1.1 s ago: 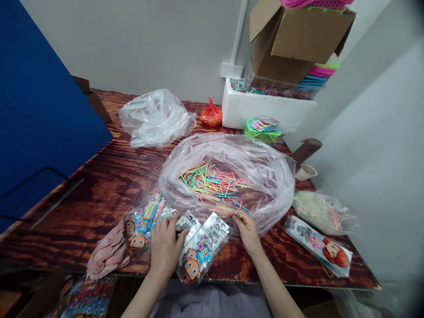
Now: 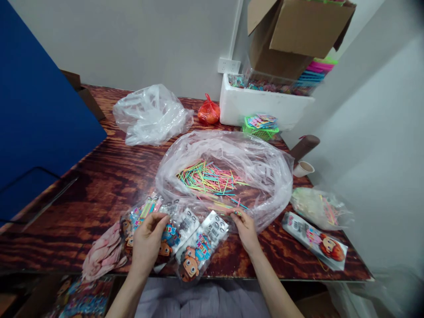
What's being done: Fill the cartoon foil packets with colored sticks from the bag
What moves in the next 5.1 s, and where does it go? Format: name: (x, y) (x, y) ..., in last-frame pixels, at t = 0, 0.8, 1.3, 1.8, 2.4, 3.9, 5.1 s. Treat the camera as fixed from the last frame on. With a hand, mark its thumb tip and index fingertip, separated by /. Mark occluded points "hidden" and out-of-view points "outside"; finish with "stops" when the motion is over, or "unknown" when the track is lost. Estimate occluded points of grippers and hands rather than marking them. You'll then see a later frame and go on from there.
first bunch of colored sticks: (236, 215) (240, 196) (220, 190) (219, 201) (198, 220) hidden (158, 209)
cartoon foil packet: (169, 231) (172, 233) (178, 238) (182, 241) (182, 248) (151, 221) (155, 222)
left hand: (167, 218)/(166, 218) (174, 221)/(178, 219) (192, 224)/(199, 225) (192, 224)/(198, 224) (187, 221)/(193, 219) (171, 207)/(171, 195) (223, 200)/(226, 189)
right hand: (231, 214)/(227, 215) (238, 199)/(237, 202) (217, 183)/(217, 183) (214, 194)/(213, 196) (199, 207)/(196, 204) (221, 170)/(225, 173) (218, 208)/(221, 213)

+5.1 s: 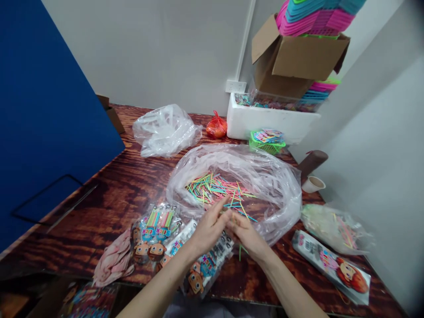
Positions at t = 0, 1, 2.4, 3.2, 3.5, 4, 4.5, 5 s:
cartoon foil packet: (208, 264) (207, 254) (203, 259) (202, 274) (202, 274) (202, 274) (201, 271) (198, 265)
second bunch of colored sticks: hidden (234, 237) (253, 207) (249, 217) (245, 219) (237, 219) (241, 226) (234, 230)
single green stick: (240, 252) (240, 252) (240, 252) (221, 251) (221, 218) (233, 221) hidden hidden
left hand: (229, 212)/(233, 201) (233, 265)/(237, 263) (201, 251)/(200, 231) (218, 251)/(219, 258) (219, 222)/(219, 225) (229, 225)/(230, 230) (209, 251)/(206, 233) (198, 246)/(195, 232)
right hand: (224, 221)/(227, 226) (238, 243)/(235, 244) (248, 207)/(246, 204) (244, 216)/(238, 216) (240, 218)/(234, 219) (234, 219)/(230, 218) (234, 224)/(229, 226) (228, 230)/(220, 230)

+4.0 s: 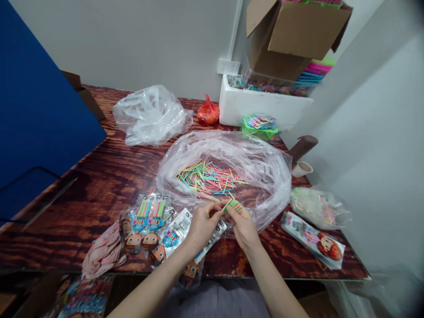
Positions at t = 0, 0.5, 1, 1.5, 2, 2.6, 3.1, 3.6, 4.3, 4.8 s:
cartoon foil packet: (194, 261) (194, 256) (191, 251) (179, 237) (173, 243) (173, 237) (177, 240) (173, 237) (168, 246) (166, 250)
second bunch of colored sticks: (230, 205) (233, 211) (227, 216) (226, 217) (225, 217) (224, 217) (227, 208) (231, 200) (217, 215) (214, 218)
left hand: (222, 211)/(223, 216) (202, 236)/(199, 219) (192, 233)/(188, 219) (179, 217)/(178, 217) (178, 218)/(174, 227) (174, 219)/(171, 219) (181, 221)/(181, 226) (174, 216)/(172, 227) (172, 225)/(171, 233) (170, 224)/(168, 227)
right hand: (227, 206)/(222, 205) (227, 210)/(222, 212) (220, 216)/(213, 217) (219, 217)/(212, 218) (218, 217)/(211, 219) (217, 219)/(211, 221) (234, 196)/(231, 198) (227, 202)/(226, 197) (209, 217)/(203, 220) (207, 219)/(202, 224)

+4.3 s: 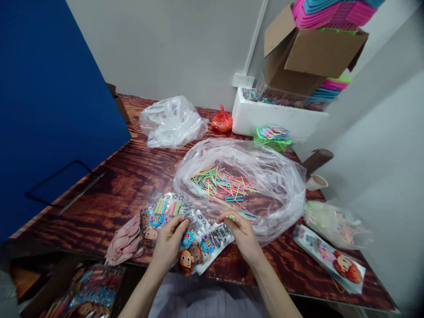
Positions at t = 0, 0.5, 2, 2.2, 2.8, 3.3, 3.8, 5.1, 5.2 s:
cartoon foil packet: (189, 238) (189, 243) (190, 235) (195, 238) (198, 243) (200, 241) (204, 242) (174, 240) (165, 237)
second bunch of colored sticks: (232, 217) (229, 220) (230, 224) (229, 223) (238, 210) (243, 189) (223, 196) (173, 227) (167, 219)
left hand: (189, 222)/(187, 230) (188, 221)/(184, 224) (188, 220)/(186, 218) (193, 224)/(192, 224) (195, 229)/(196, 232) (201, 224)/(205, 228) (205, 225)/(209, 227) (169, 219)/(173, 224) (162, 212)/(167, 212)
right hand: (224, 218)/(218, 221) (222, 221)/(217, 225) (221, 225)/(218, 228) (221, 224)/(217, 228) (232, 213)/(228, 212) (244, 194)/(240, 194) (222, 191)/(214, 195) (210, 210)/(204, 203) (228, 193)/(223, 192)

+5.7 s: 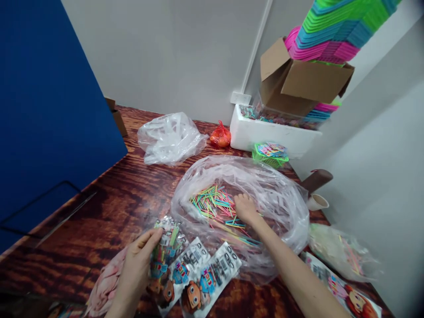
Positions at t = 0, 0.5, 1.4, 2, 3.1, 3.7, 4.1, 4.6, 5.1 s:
third bunch of colored sticks: hidden (238, 198) (253, 226) (257, 232) (251, 239) (246, 239) (246, 247) (245, 249) (246, 250)
cartoon foil packet: (209, 279) (209, 279) (209, 279) (218, 273) (192, 259) (201, 264) (195, 263) (193, 268) (197, 269)
left hand: (163, 232)/(164, 233) (162, 232)/(162, 236) (198, 231)/(199, 222) (232, 250)/(235, 238) (190, 247)/(191, 251) (203, 243)/(208, 246) (198, 241)/(198, 242) (197, 249)/(197, 248) (201, 251)/(202, 249)
right hand: (238, 202)/(234, 202) (238, 202)/(238, 204) (252, 229)/(250, 230) (255, 233)/(250, 236) (247, 240)/(244, 239) (242, 240)/(238, 239) (236, 246)/(229, 248) (235, 248)/(228, 247) (236, 249)/(230, 252)

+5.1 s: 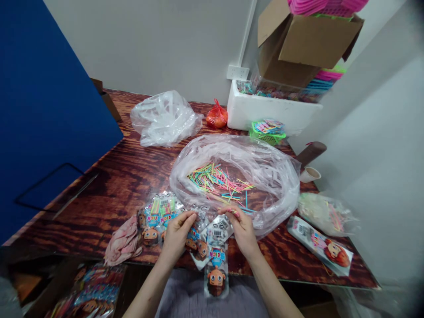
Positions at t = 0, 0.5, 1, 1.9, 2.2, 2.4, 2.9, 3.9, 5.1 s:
third bunch of colored sticks: (237, 213) (234, 210) (225, 202) (190, 226) (169, 213) stops
cartoon foil packet: (195, 231) (199, 236) (201, 236) (185, 235) (171, 231) (173, 228) (168, 227) stops
left hand: (196, 216)/(198, 215) (202, 219)/(206, 220) (206, 218)/(209, 223) (183, 214)/(187, 214) (163, 208)/(164, 205) (167, 208)/(164, 201) (164, 215)/(163, 206) (219, 175)/(219, 179) (234, 218)/(238, 197)
right hand: (227, 212)/(222, 215) (226, 208)/(222, 210) (223, 196)/(220, 196) (207, 205)/(200, 205) (228, 180)/(227, 182) (216, 180)/(220, 178) unknown

